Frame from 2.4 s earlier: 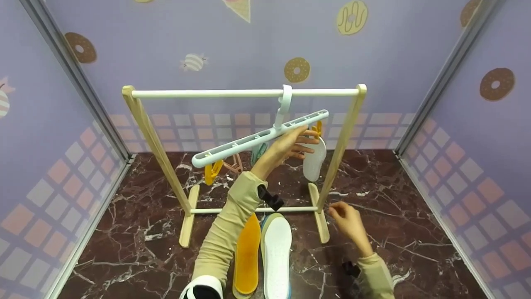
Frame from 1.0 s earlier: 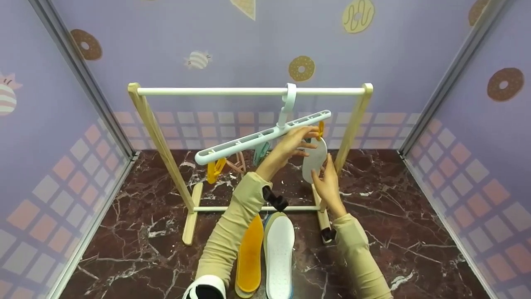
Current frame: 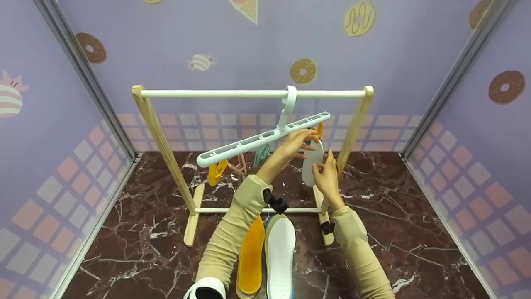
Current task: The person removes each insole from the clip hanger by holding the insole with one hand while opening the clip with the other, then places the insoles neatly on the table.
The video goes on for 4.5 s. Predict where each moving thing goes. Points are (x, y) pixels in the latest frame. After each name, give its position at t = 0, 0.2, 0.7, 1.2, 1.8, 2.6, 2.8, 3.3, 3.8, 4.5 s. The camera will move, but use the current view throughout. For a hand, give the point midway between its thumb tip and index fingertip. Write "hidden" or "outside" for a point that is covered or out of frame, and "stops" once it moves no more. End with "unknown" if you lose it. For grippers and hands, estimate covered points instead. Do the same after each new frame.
white insole: (312, 164) (309, 167) (307, 171) (310, 176) (308, 183) (303, 181) stops
pale blue clip hanger: (272, 136) (274, 137) (271, 136) (268, 137) (260, 136) (247, 130) (247, 128) stops
left hand: (311, 129) (313, 131) (313, 135) (311, 138) (302, 135) (306, 132) stops
right hand: (319, 153) (318, 154) (315, 157) (314, 158) (311, 162) (310, 164) (310, 164) (311, 164) (312, 168) (312, 171)

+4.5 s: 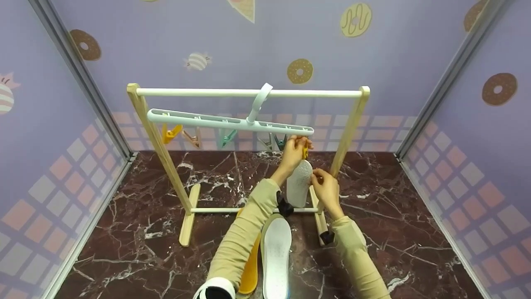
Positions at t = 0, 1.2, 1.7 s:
pale blue clip hanger: (241, 125) (242, 128) (247, 134)

